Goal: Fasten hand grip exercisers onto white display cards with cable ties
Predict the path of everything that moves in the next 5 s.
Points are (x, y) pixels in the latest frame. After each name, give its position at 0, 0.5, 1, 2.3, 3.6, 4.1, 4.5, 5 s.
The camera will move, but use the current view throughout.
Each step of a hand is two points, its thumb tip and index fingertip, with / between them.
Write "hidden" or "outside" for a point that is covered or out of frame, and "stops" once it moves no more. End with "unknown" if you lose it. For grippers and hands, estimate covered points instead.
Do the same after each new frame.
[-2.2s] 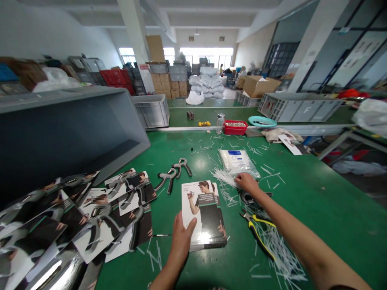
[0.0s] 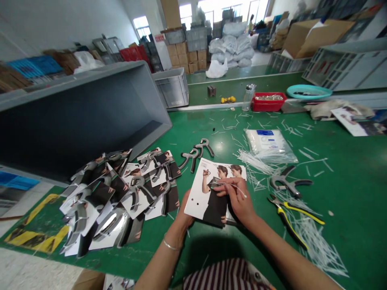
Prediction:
printed display card: (209, 193) (210, 193) (211, 195) (206, 195) (223, 189) (226, 186) (224, 192) (229, 197)
white cable tie: (231, 186) (232, 189) (224, 191) (213, 196) hidden hidden hidden hidden
white cable tie: hidden hidden hidden hidden (260, 159) (254, 154) (236, 170) (227, 166)
right hand: (227, 184)/(224, 183) (229, 187)/(226, 185) (222, 191)/(219, 190) (211, 198)/(210, 196) (262, 160)/(263, 163) (261, 147)/(260, 148) (229, 171)/(227, 169) (223, 172)/(222, 173)

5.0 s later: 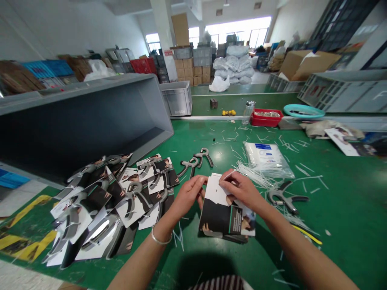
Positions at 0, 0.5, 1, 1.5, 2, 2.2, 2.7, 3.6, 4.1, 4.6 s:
printed display card: (227, 209) (228, 212) (226, 215) (224, 215) (225, 218) (225, 216) (217, 207) (223, 203) stops
gray hand grip exerciser: (204, 156) (204, 156) (204, 156) (204, 156) (204, 156) (204, 156) (204, 156) (210, 150) (220, 194) (223, 200)
white cable tie: (226, 177) (219, 182) (215, 185) (210, 189) (209, 194) (208, 198) (203, 199) (214, 218) stops
left hand: (208, 184)/(213, 184) (200, 210)/(207, 209) (198, 213)/(206, 211) (205, 202)/(211, 202) (207, 204)/(211, 199) (204, 199)/(204, 189) (198, 193)/(196, 194) (189, 201)/(188, 209) (209, 192)/(211, 189) (219, 189)/(222, 186)
right hand: (222, 183)/(221, 184) (219, 186)/(220, 187) (215, 188)/(216, 189) (212, 189)/(210, 189) (212, 193)/(208, 193) (210, 199)/(208, 195) (227, 186)/(221, 180) (216, 153)/(217, 153) (229, 200)/(228, 195) (226, 205)/(225, 206)

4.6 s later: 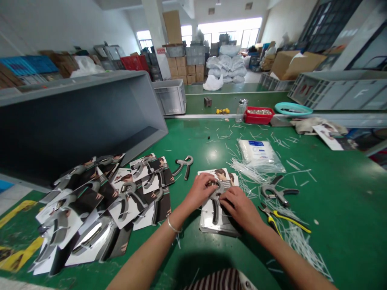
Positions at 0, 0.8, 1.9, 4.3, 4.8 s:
left hand: (214, 186)/(217, 183) (218, 189)/(219, 189) (218, 188)/(220, 189) (221, 236)/(221, 217) (207, 211)/(205, 206)
right hand: (221, 201)/(220, 202) (221, 191)/(220, 194) (220, 195)/(220, 200) unknown

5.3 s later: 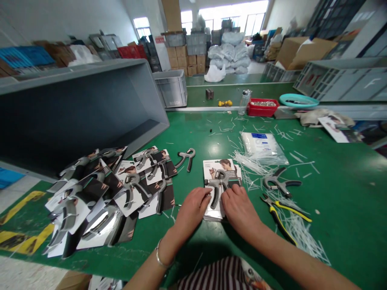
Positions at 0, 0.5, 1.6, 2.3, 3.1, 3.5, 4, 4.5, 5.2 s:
printed display card: (221, 187) (221, 187) (222, 185) (225, 186) (218, 186) (223, 184) (220, 183) (220, 183) (243, 187)
gray hand grip exerciser: (220, 182) (219, 182) (223, 181) (225, 181) (217, 182) (221, 180) (218, 180) (218, 180) (239, 195)
yellow and black pliers: (278, 208) (278, 208) (278, 208) (278, 208) (279, 211) (281, 201) (243, 184) (240, 186) (261, 215)
white cable tie: (213, 197) (212, 198) (218, 197) (216, 199) (207, 194) (216, 197) (217, 197) (217, 197) (218, 216)
left hand: (210, 200)/(213, 193) (207, 197)/(210, 194) (215, 197)/(217, 196) (215, 203)/(215, 197) (205, 186)/(208, 191) (217, 190)/(217, 186) (217, 190)/(216, 186) (218, 190)/(216, 186) (220, 204)/(217, 192)
right hand: (225, 200)/(224, 203) (221, 199)/(216, 199) (220, 196)/(222, 199) (220, 199)/(219, 200) (283, 228)/(285, 207) (279, 206)/(274, 204) (257, 187)/(237, 172) (249, 191)/(239, 178) (262, 221)/(258, 221)

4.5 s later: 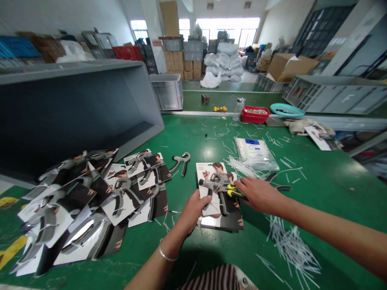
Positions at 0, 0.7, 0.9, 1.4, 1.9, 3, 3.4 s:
printed display card: (215, 188) (237, 193) (234, 191) (220, 179) (214, 179) (196, 163) (203, 167)
gray hand grip exerciser: (213, 185) (228, 200) (223, 192) (216, 177) (209, 176) (196, 162) (202, 166)
yellow and black pliers: (235, 191) (255, 221) (255, 209) (238, 190) (231, 249) (223, 205) (223, 207)
white cable tie: (212, 203) (214, 223) (215, 223) (216, 200) (207, 194) (205, 196) (210, 192)
left hand: (214, 196)/(212, 191) (216, 211)/(213, 198) (215, 206)/(211, 195) (218, 191)/(210, 188) (209, 186)/(205, 186) (200, 183)/(195, 179) (205, 186)/(200, 181)
right hand: (244, 196)/(234, 184) (257, 227)/(253, 227) (258, 221)/(256, 223) (248, 198)/(241, 186) (237, 247)/(235, 248) (221, 215)/(223, 192) (220, 218)/(217, 201)

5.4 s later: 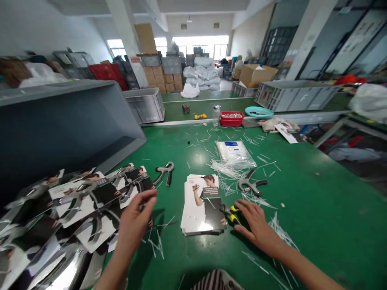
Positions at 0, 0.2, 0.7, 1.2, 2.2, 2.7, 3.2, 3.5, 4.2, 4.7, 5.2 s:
printed display card: (204, 203) (204, 203) (204, 203) (204, 203) (177, 198) (176, 201) (178, 201) (180, 201) (179, 204) stops
white cable tie: hidden hidden (230, 167) (236, 156) (207, 195) (188, 185) (185, 190) (179, 195) (178, 195) (180, 196) (178, 199)
right hand: (238, 222)/(236, 203) (245, 199)/(240, 191) (232, 168)/(232, 168) (235, 157)/(235, 160) (205, 188)/(208, 190) (187, 185)/(188, 186) (182, 192)/(180, 193) (180, 195)/(176, 197) (180, 195)/(177, 197) (182, 196)/(178, 197) (181, 200)/(176, 201)

